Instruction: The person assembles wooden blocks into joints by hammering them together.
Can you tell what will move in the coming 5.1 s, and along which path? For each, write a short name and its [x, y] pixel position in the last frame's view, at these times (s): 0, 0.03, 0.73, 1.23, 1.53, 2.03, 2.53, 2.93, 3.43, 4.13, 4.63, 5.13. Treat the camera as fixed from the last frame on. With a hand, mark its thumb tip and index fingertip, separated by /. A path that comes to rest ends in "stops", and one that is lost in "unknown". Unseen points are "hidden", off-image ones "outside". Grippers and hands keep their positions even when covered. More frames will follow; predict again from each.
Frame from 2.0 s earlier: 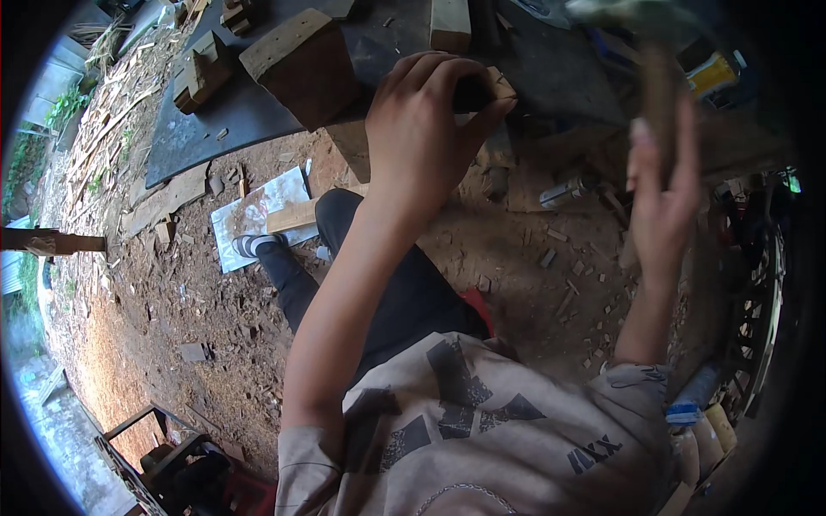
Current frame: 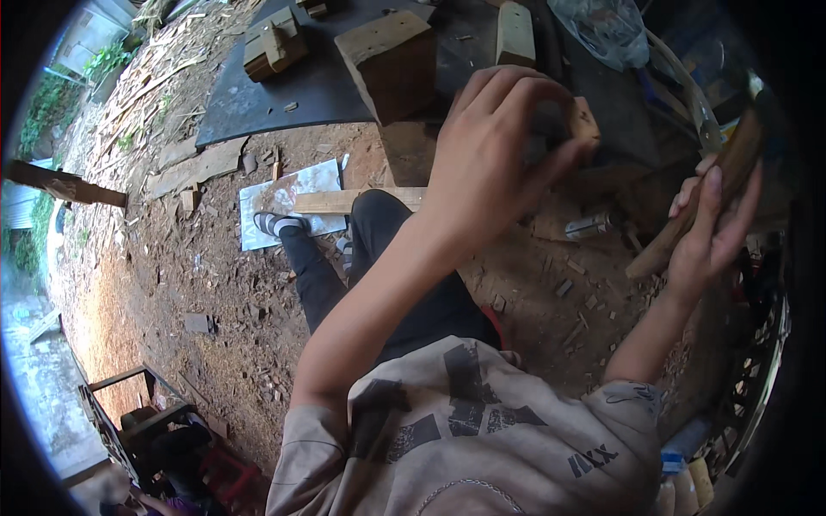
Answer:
claw hammer with wooden handle: [723, 170] [720, 168] [586, 146] [490, 160] [506, 139] [514, 135] [555, 88] [553, 52] [594, 7] [543, 35] [539, 32] hidden
small light wooden piece with nail: [583, 123] [590, 123] [383, 16] [379, 12] [395, 21] [390, 20] [390, 25] [391, 27] [403, 23] [401, 25] [387, 26] [396, 30]
large dark wooden block: [390, 64] [390, 64] [390, 64] [390, 64] [390, 64] [390, 64] [390, 64] [390, 64] [402, 76] [400, 83] [388, 85] [396, 77]
left hand: [575, 139]/[560, 92] [570, 139]/[553, 85] [361, 37]/[372, 8] [374, 39]/[366, 11] [399, 54]/[373, 25] [380, 49]/[375, 8] [402, 51]/[383, 1] [428, 56]/outside [399, 43]/[394, 13] [405, 45]/[399, 15] [402, 49]/[396, 20] [397, 52]/[398, 13]
right hand: [716, 170]/[742, 136] [713, 169]/[738, 136] [578, 175]/[594, 120] [481, 184]/[497, 126] [497, 158]/[517, 103] [507, 155]/[517, 107] [553, 115]/[567, 59] [553, 88]/[563, 16] [593, 48]/outside [560, 66]/outside [564, 63]/outside unknown

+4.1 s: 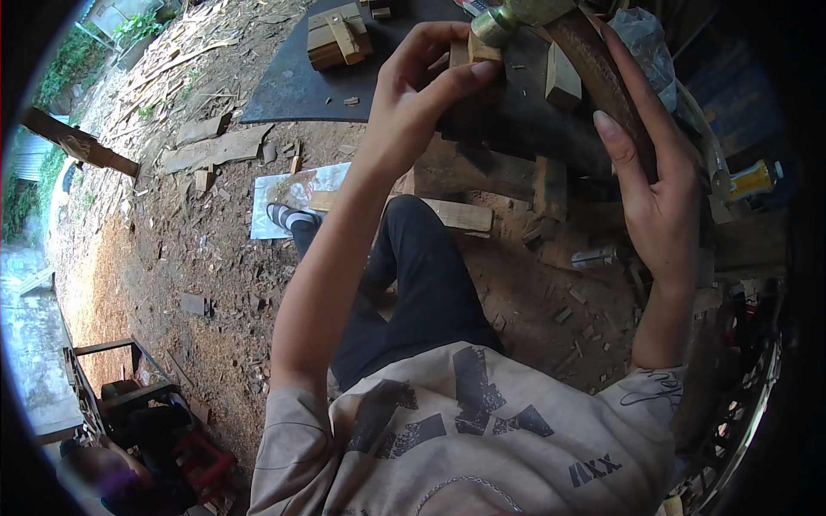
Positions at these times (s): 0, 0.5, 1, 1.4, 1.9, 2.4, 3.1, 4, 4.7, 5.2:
claw hammer with wooden handle: [608, 88] [604, 84] [738, 73] [625, 76] [590, 59] [573, 52] [666, 19] [691, 24] [592, 52] [678, 149]
large dark wooden block: [475, 101] [463, 100] [472, 95] [465, 84] [464, 84] [466, 85] stops
left hand: [488, 69]/[480, 38] [484, 71]/[475, 42] [479, 73]/[479, 36] [515, 79]/[488, 36] [510, 75]/[488, 47] [512, 75]/[483, 50] [511, 76]/[484, 51] [513, 78]/[488, 54] [514, 80]/[493, 53] [510, 82]/[484, 51]

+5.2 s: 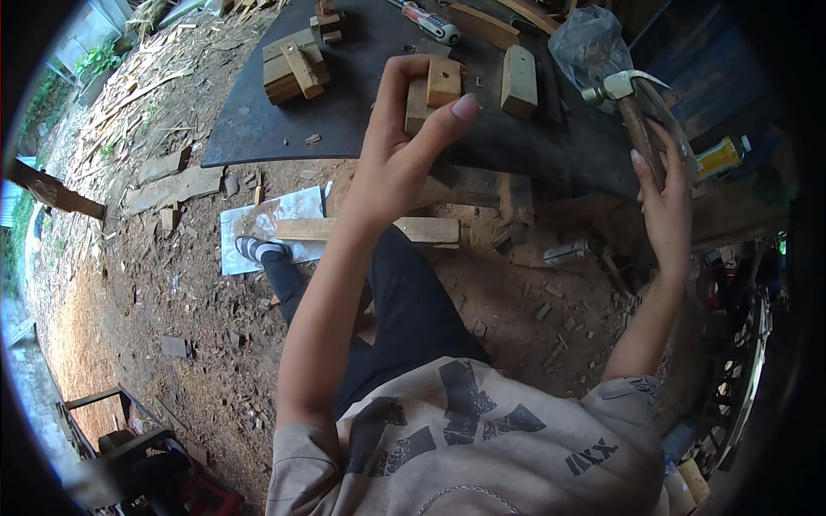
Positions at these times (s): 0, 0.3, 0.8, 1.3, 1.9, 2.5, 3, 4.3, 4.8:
claw hammer with wooden handle: [644, 147] [633, 153] [631, 169] stops
small light wooden piece with nail: [443, 81] [436, 90] [405, 99] [470, 191] [501, 213] [472, 24] [425, 38] [437, 46] [440, 49]
large dark wooden block: [432, 114] [430, 124] [413, 181] [448, 248] [471, 254] [454, 78] [421, 90] [431, 84] [434, 83]
left hand: [472, 105]/[444, 72] [486, 145]/[419, 50] [324, 117]/[438, 109] [380, 161]/[460, 177] [430, 171]/[479, 186] [361, 155]/[379, 127] [642, 353]/[636, 319] [380, 190]/[385, 172] [385, 155]/[351, 96]
right hand: [640, 148]/[648, 125] [634, 155]/[641, 134] [602, 131]/[594, 105] [502, 215]/[486, 172] [508, 245]/[504, 191] [460, 21]/[469, 22] [449, 45]/[444, 28] [460, 83]/[465, 46] [451, 95]/[471, 48]

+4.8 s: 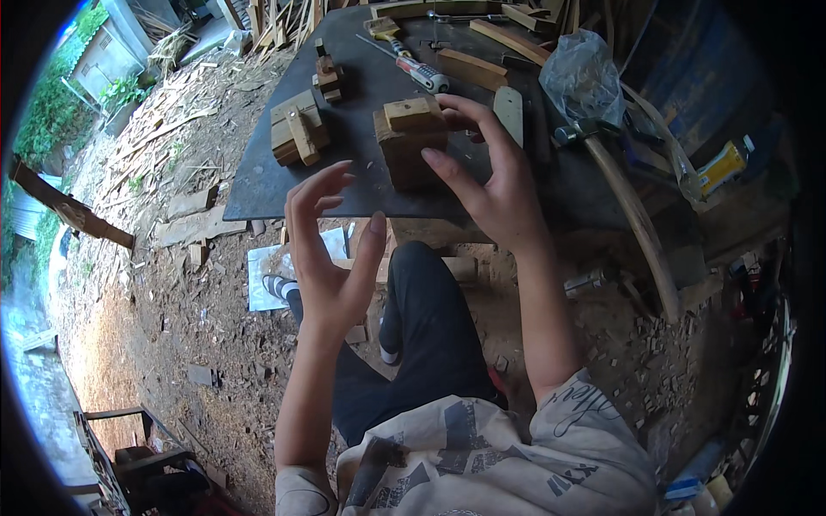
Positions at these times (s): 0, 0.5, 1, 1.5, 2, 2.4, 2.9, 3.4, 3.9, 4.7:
small light wooden piece with nail: [414, 114] [410, 114] [414, 114] [432, 113] [427, 113] [382, 79] [377, 70] [372, 62] [367, 55] [333, 69]
large dark wooden block: [412, 147] [410, 147] [414, 145] [418, 141] [415, 141] [403, 129] [385, 85] [386, 86] [399, 89] [383, 84]
left hand: [374, 218]/[339, 167] [401, 171]/[345, 108] [419, 180]/[374, 117] [408, 181]/[382, 136] [405, 175]/[381, 137] [392, 150]/[385, 131] [356, 94]/[382, 87] [352, 98]/[377, 91] [374, 101]/[393, 101] [364, 95]/[383, 93]
right hand: [429, 156]/[446, 105] [436, 154]/[451, 101] [436, 156]/[460, 87] [464, 135]/[461, 86] [462, 133]/[452, 91] [485, 115]/[459, 91] [495, 119]/[477, 95] [503, 120]/[496, 95] [456, 140]/[450, 126] [486, 68]/[493, 53]

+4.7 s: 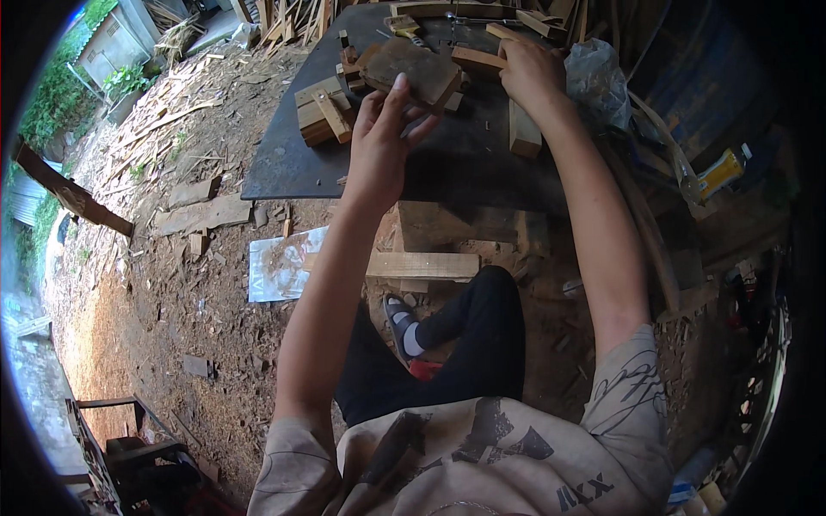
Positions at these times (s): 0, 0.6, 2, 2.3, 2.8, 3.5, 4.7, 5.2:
large dark wooden block: [413, 75] [411, 36] [443, 42] [449, 42] [488, 47] [509, 63] [429, 54] [442, 55]
reddish-brown wooden strip: [479, 62] [462, 116] [479, 122] [477, 121] [494, 129] [495, 149] [471, 137] [472, 142]
left hand: [396, 83]/[412, 84] [409, 50]/[379, 40] [458, 60]/[409, 35] [464, 65]/[413, 33] [488, 63]/[448, 23] [477, 61]/[452, 34] [398, 56]/[429, 50] [408, 58]/[436, 52]
right hand: [504, 69]/[511, 56] [477, 150]/[495, 138] [485, 155]/[504, 145] [484, 158]/[502, 148] [486, 155]/[501, 134] [502, 154]/[491, 125] [485, 179]/[484, 117] [485, 177]/[484, 128]

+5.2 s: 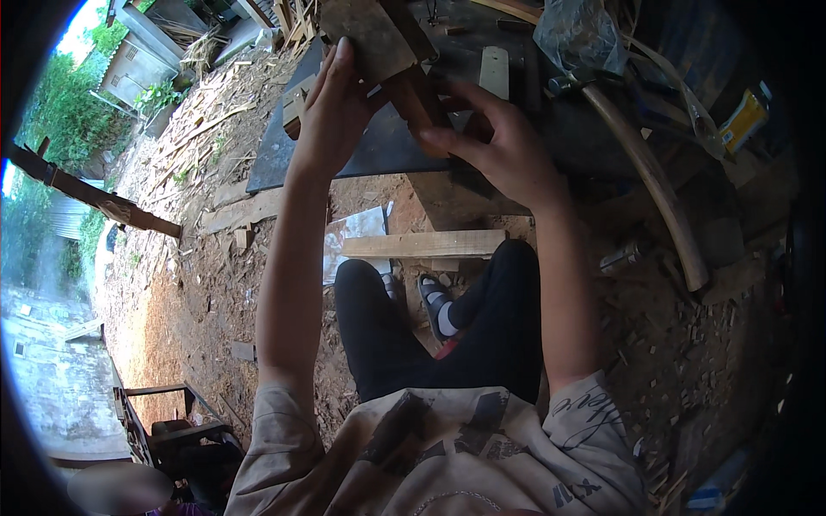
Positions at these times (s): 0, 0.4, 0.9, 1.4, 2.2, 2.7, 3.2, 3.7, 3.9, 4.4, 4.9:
large dark wooden block: [377, 35] [379, 37] [389, 36] [391, 36] [414, 35] [325, 46] [273, 78] [342, 40] [381, 32] [378, 37] [392, 35]
reddish-brown wooden strip: [419, 108] [421, 111] [426, 117] [428, 117] [436, 121] [392, 130] [350, 164] [374, 120] [395, 115] [400, 116] [402, 117]
pale wooden piece with rounded end: [494, 72] [494, 72] [494, 72] [494, 72] [494, 72] [494, 72] [494, 72] [494, 72] [496, 79] [447, 90] [458, 85]
left hand: [340, 47]/[376, 33] [335, 51]/[375, 38] [365, 52]/[381, 30] [370, 50]/[388, 29] [402, 58]/[412, 40] [289, 79]/[351, 50] [230, 124]/[308, 75] [329, 70]/[333, 37] [379, 64]/[372, 29] [380, 65]/[378, 36] [391, 67]/[383, 36]
right hand: [429, 140]/[434, 93] [430, 141]/[433, 90] [430, 142]/[437, 90] [431, 145]/[441, 99] [434, 149]/[442, 100] [436, 148]/[441, 90] [551, 88]/[540, 92] [476, 107]/[522, 90] [489, 101]/[529, 85] [447, 84]/[450, 50] [452, 124]/[458, 72]

